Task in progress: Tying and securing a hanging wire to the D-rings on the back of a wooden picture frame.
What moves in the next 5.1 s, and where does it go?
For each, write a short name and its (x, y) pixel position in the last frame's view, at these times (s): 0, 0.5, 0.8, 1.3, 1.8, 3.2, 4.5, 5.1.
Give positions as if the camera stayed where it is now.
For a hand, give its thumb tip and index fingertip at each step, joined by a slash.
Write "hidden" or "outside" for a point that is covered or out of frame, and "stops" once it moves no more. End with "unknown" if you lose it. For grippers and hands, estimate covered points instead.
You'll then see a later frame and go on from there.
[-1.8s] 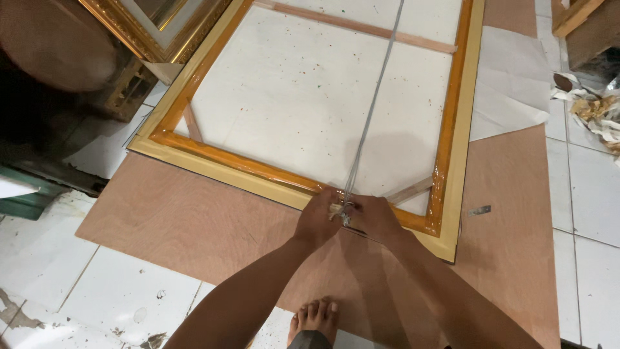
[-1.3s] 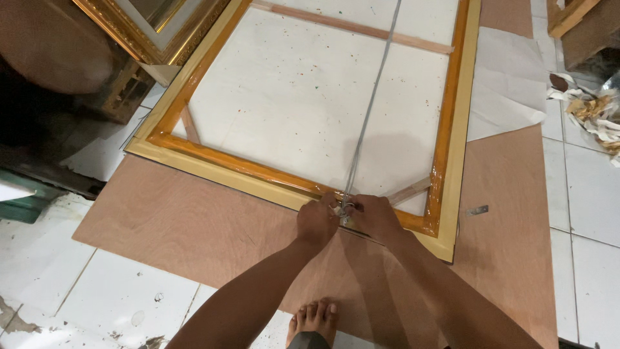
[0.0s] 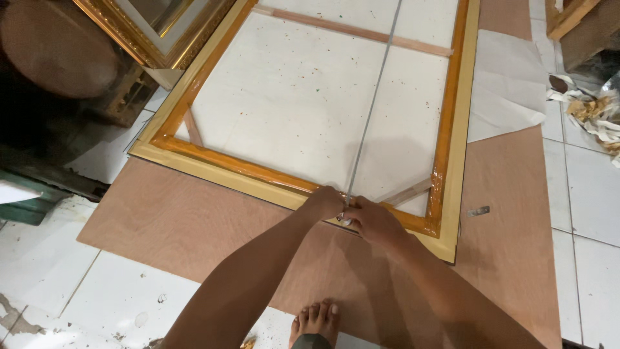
left hand: (343, 205)/(338, 209) (341, 217)/(342, 217) (342, 208)/(349, 212) (341, 209)/(340, 212) (348, 209)/(346, 211) (344, 207)/(340, 214) (359, 202)/(358, 196) (343, 195)/(344, 203)
right hand: (350, 222)/(346, 220) (350, 213)/(350, 204) (341, 222)/(343, 196) (347, 214)/(353, 195) (351, 215)/(358, 209) (360, 212)/(361, 199) (351, 199)/(353, 200) (350, 195)/(355, 199)

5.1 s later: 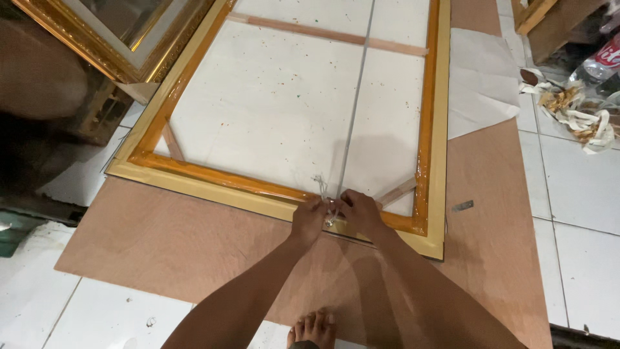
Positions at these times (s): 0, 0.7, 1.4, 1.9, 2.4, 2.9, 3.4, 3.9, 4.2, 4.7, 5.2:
grey hanging wire: (356, 107) (355, 104) (356, 100) (358, 100) (369, 90) (412, 85) (423, 89) (391, 95) (389, 102) (373, 95) (377, 90)
left hand: (329, 201)/(331, 209) (334, 205)/(335, 208) (326, 203)/(333, 210) (334, 195)/(336, 205) (353, 193)/(341, 189) (415, 159)/(398, 147) (424, 155)/(415, 137) (357, 199)/(336, 206) (348, 216)/(347, 217) (357, 194)/(353, 205) (358, 184)/(356, 183)
right hand: (336, 200)/(341, 204) (331, 225)/(333, 218) (338, 189)/(337, 192) (343, 192)/(341, 194) (364, 125)/(368, 134) (410, 112)/(452, 107) (429, 123)/(449, 122) (385, 177)/(383, 174) (372, 202)/(375, 203) (343, 208)/(346, 212) (361, 201)/(353, 205)

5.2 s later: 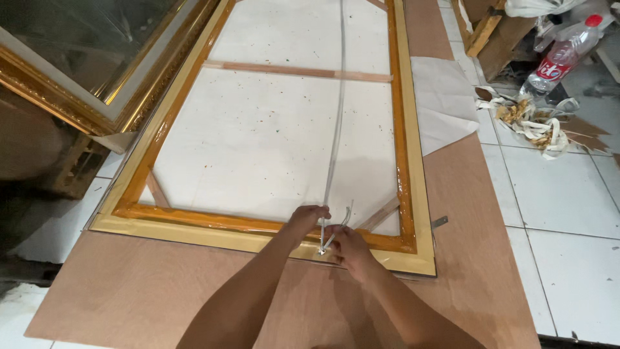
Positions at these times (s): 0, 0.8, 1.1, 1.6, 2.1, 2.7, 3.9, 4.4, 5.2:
grey hanging wire: (339, 121) (321, 125) (319, 125) (325, 125) (332, 126) (329, 126) stops
left hand: (332, 211)/(331, 211) (306, 230)/(307, 229) (306, 236)/(308, 237) (313, 239)/(314, 244) (328, 228)/(326, 234) (326, 212)/(330, 223) (321, 226)/(325, 210) (320, 231)/(326, 207) (319, 231)/(315, 224)
right hand: (337, 228)/(330, 232) (316, 236)/(315, 241) (319, 236)/(316, 225) (319, 236)/(317, 223) (324, 242)/(338, 231) (335, 227)/(349, 225) (326, 224)/(327, 222) (324, 222)/(325, 225) (322, 226)/(320, 224)

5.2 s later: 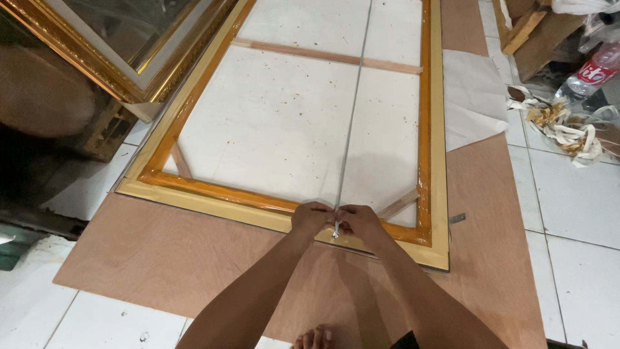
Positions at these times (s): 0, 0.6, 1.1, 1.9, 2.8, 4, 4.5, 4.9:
right hand: (339, 213)/(336, 211) (337, 217)/(342, 206) (355, 223)/(357, 190) (346, 224)/(344, 207) (345, 223)/(348, 213) stops

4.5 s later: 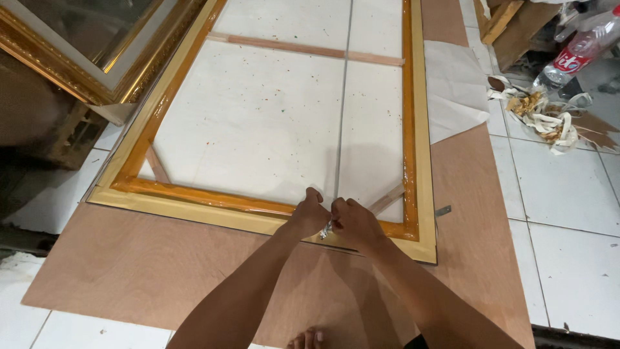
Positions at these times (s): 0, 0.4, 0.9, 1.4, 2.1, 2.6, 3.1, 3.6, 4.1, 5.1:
right hand: (330, 221)/(338, 214) (334, 224)/(339, 214) (332, 220)/(342, 213) (335, 221)/(340, 213) (337, 219)/(347, 212) (334, 220)/(340, 212) (334, 219)/(336, 210) (327, 225)/(335, 219) (348, 212)/(343, 206) (329, 209)/(332, 206)

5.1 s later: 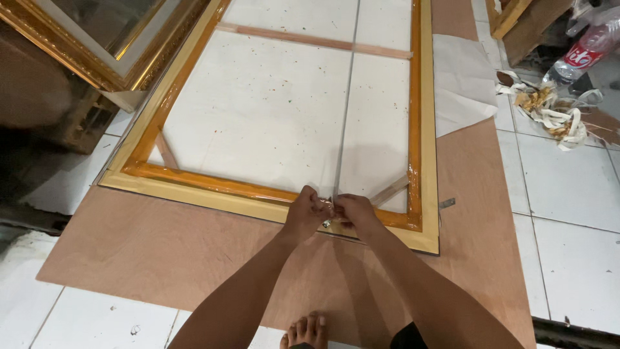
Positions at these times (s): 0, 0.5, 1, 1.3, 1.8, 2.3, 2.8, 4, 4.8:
left hand: (330, 213)/(318, 204) (326, 208)/(314, 199) (329, 212)/(316, 200) (331, 210)/(327, 200) (327, 201)/(314, 191) (320, 189)/(317, 191) (323, 203)/(326, 204) (331, 210)/(330, 199) (329, 202)/(325, 198)
right hand: (333, 199)/(336, 196) (333, 195)/(333, 198) (333, 211)/(332, 208) (338, 202)/(342, 206) (332, 204)/(328, 202) (331, 210)/(329, 203) (332, 218)/(334, 222) (330, 204)/(327, 202) (331, 204)/(330, 201)

